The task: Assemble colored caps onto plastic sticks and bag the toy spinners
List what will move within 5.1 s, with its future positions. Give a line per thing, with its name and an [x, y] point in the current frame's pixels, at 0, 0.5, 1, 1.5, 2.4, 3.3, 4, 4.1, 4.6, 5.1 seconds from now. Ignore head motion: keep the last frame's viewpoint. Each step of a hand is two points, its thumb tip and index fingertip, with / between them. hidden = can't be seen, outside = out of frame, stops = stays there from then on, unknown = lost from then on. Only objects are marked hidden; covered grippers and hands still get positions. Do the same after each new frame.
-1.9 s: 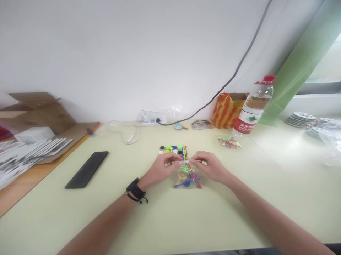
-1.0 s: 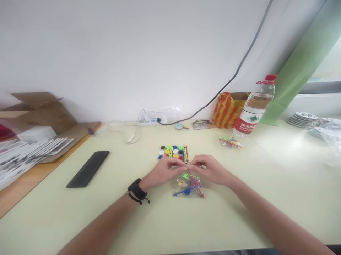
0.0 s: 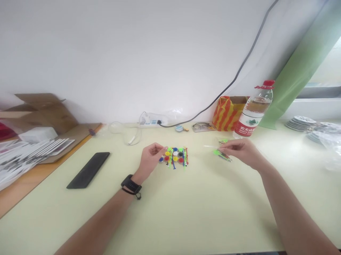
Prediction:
clear bag of toy spinners: [222, 152] [231, 153] [239, 154] [246, 155] stops
left hand: [169, 148]/[165, 152] [168, 149]/[165, 152] [170, 151]/[166, 154] [168, 151]/[166, 153] [176, 162]/[177, 148] [170, 155]/[172, 145] [183, 171]/[188, 162] [183, 171]/[189, 162] [178, 162]/[183, 156] [184, 171]/[188, 165]
right hand: [221, 150]/[220, 152] [210, 166]/[202, 164] [223, 165]/[221, 167] [225, 154]/[224, 150] [192, 170]/[187, 153] [193, 168]/[191, 153] [193, 167]/[190, 155] [193, 167]/[190, 155] [195, 165]/[192, 153] [195, 164]/[192, 151]

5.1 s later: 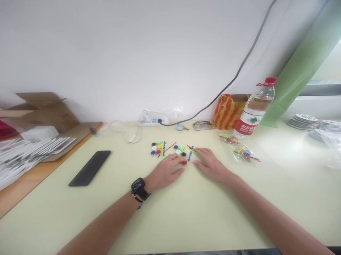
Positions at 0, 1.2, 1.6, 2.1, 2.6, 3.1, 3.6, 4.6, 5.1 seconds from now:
red plastic stick: hidden [202, 149] [202, 149] [203, 148] [203, 150] [206, 147] [210, 142] [190, 166] [195, 166]
right hand: [196, 162]/[193, 150] [205, 150]/[204, 148] [202, 157]/[199, 150] [205, 155]/[207, 162] [210, 152]/[205, 152] [210, 150]/[209, 151] [213, 146]/[212, 147] [192, 165]/[191, 161] [193, 166]/[191, 160]

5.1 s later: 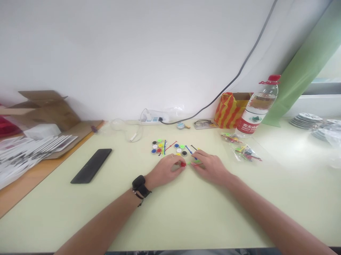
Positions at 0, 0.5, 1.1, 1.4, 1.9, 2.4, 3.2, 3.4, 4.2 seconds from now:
black plastic stick: [194, 148] [202, 147] [200, 145] stops
left hand: [184, 168]/[186, 166] [184, 168]/[187, 165] [189, 166]/[188, 160] [193, 170]/[190, 162] [192, 167]/[194, 162] [190, 170]/[191, 168] [189, 166]/[189, 162] [188, 165]/[188, 161] [186, 160]/[188, 159]
right hand: [194, 164]/[192, 159] [203, 155]/[201, 152] [203, 151]/[198, 152] [201, 162]/[192, 153] [194, 167]/[189, 161] [194, 168]/[193, 169] [199, 163]/[195, 151] [199, 162]/[196, 173] [196, 167]/[200, 144]

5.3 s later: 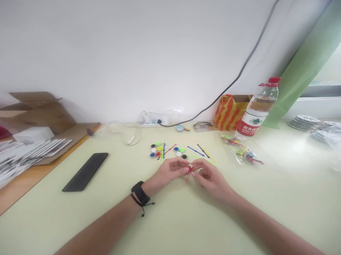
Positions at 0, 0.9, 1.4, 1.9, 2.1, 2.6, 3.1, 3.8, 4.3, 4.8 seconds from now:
red plastic stick: [189, 174] [191, 171] [191, 167] [190, 167] [190, 167] [190, 174] stops
right hand: [193, 172]/[191, 166] [193, 173]/[194, 173] [199, 166]/[205, 147] [198, 165]/[204, 150] [197, 166]/[203, 186] [194, 172]/[195, 171] [198, 170]/[204, 186] [198, 173]/[194, 164] [197, 170]/[206, 184] [198, 171]/[195, 166]

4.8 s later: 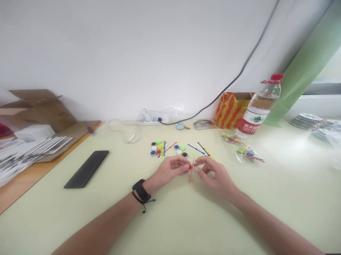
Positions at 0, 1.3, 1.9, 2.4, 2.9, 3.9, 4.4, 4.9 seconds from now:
red cap: [190, 166] [189, 166] [189, 165] [186, 159] [189, 163] [188, 164] [192, 172] [200, 158]
red plastic stick: [192, 169] [192, 167] [192, 167] [189, 160] [192, 164] [190, 165] [192, 169] [201, 158]
left hand: [191, 168]/[191, 165] [190, 166]/[190, 164] [189, 165]/[190, 163] [186, 160]/[186, 157] [188, 163]/[189, 161] [188, 164]/[189, 161] [194, 178]/[188, 174] [185, 161]/[182, 163]
right hand: [199, 169]/[195, 164] [198, 172]/[195, 155] [198, 172]/[207, 145] [201, 162]/[198, 175] [201, 161]/[198, 166] [198, 165]/[195, 169] [192, 174]/[195, 179] [202, 160]/[203, 166]

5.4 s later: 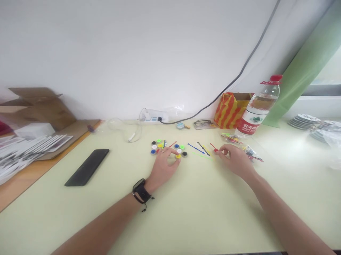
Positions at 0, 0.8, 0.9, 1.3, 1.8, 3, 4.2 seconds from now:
yellow cap: [178, 157] [187, 168] [187, 167] [187, 163] [190, 166] [191, 170] [192, 166]
yellow plastic stick: [208, 150] [213, 161] [212, 159] [199, 157] [189, 167] [195, 169] [195, 167]
left hand: [179, 159]/[180, 157] [188, 171]/[188, 167] [187, 170]/[186, 167] [191, 168]/[189, 162] [193, 171]/[193, 167] [194, 175]/[194, 171] [191, 169]/[190, 165]
right hand: [218, 152]/[220, 155] [214, 157]/[212, 159] [214, 154]/[214, 157] [201, 161]/[202, 161] [194, 168]/[191, 168] [197, 165]/[196, 164] [197, 168]/[197, 169]

